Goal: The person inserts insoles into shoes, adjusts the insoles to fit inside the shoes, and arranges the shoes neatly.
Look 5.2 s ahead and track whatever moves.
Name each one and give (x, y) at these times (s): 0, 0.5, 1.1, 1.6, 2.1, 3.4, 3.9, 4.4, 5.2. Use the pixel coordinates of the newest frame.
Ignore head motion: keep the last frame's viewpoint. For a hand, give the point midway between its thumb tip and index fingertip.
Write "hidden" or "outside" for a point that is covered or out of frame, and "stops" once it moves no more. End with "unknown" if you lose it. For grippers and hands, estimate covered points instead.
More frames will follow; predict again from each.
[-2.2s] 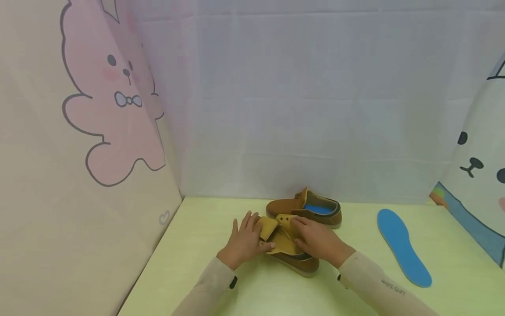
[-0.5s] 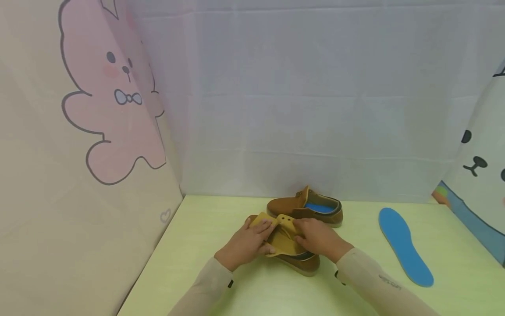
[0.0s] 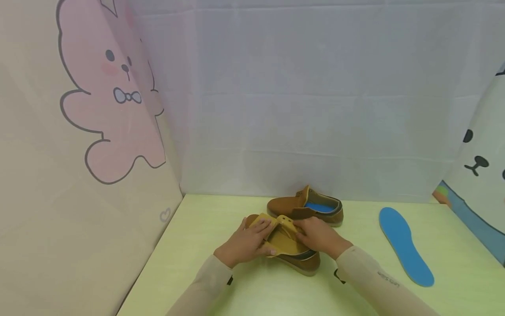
right hand: (294, 231) (294, 229) (296, 227) (297, 224) (297, 227) (390, 221) (388, 237) (393, 239) (396, 237)

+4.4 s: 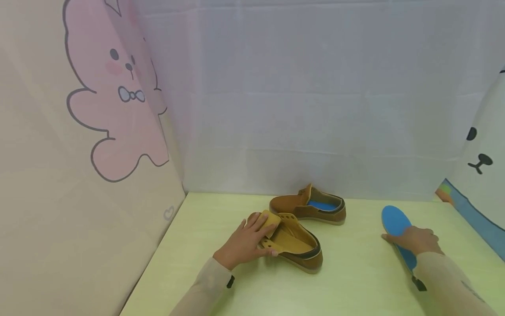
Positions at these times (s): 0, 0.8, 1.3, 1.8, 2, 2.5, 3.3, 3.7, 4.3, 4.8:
blue insole: (406, 242) (404, 235) (401, 225) (398, 208) (391, 204) (372, 202) (333, 224) (324, 235) (316, 237) (307, 237)
right hand: (396, 237) (398, 235) (397, 228) (391, 209) (384, 204) (362, 202) (325, 228) (320, 242) (312, 242) (303, 240)

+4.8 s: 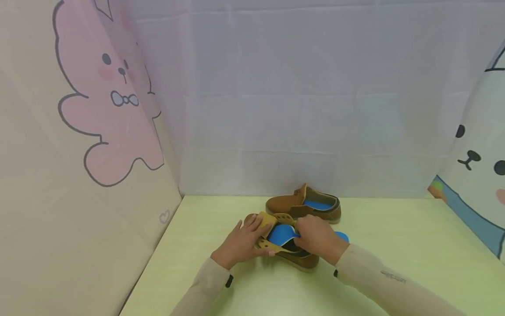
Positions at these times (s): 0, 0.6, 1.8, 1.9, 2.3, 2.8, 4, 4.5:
blue insole: (302, 236) (290, 236) (280, 236) (280, 236) (278, 235) (277, 236) stops
right hand: (299, 240) (289, 239) (278, 238) (277, 237) (274, 236) (272, 236) stops

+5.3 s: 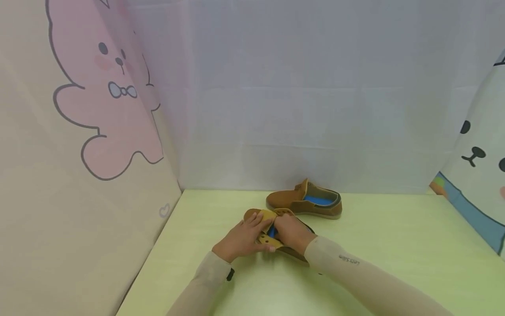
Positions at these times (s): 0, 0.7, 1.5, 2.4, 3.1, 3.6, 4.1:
right hand: (273, 231) (279, 238) (288, 244) (292, 247) (295, 247) (298, 242) (300, 243)

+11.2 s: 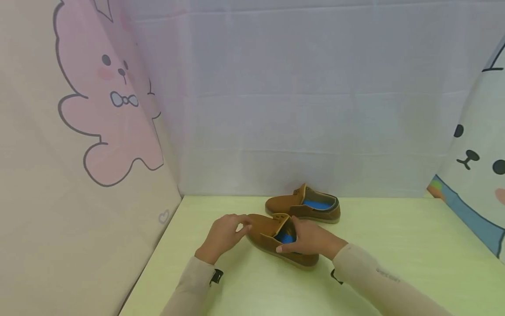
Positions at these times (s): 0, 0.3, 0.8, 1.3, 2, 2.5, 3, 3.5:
brown leather shoe: (281, 241) (279, 241) (279, 241) (278, 243) (263, 246) (247, 246) (242, 244) (242, 241)
blue insole: (286, 238) (286, 238) (286, 238) (283, 241) (265, 254) (243, 252) (237, 243) hidden
left hand: (252, 227) (243, 223) (251, 242) (261, 257) (255, 248) (241, 234) (235, 237) (231, 236)
right hand: (284, 231) (285, 234) (283, 236) (279, 237) (267, 245) (256, 250) (258, 256) (283, 255)

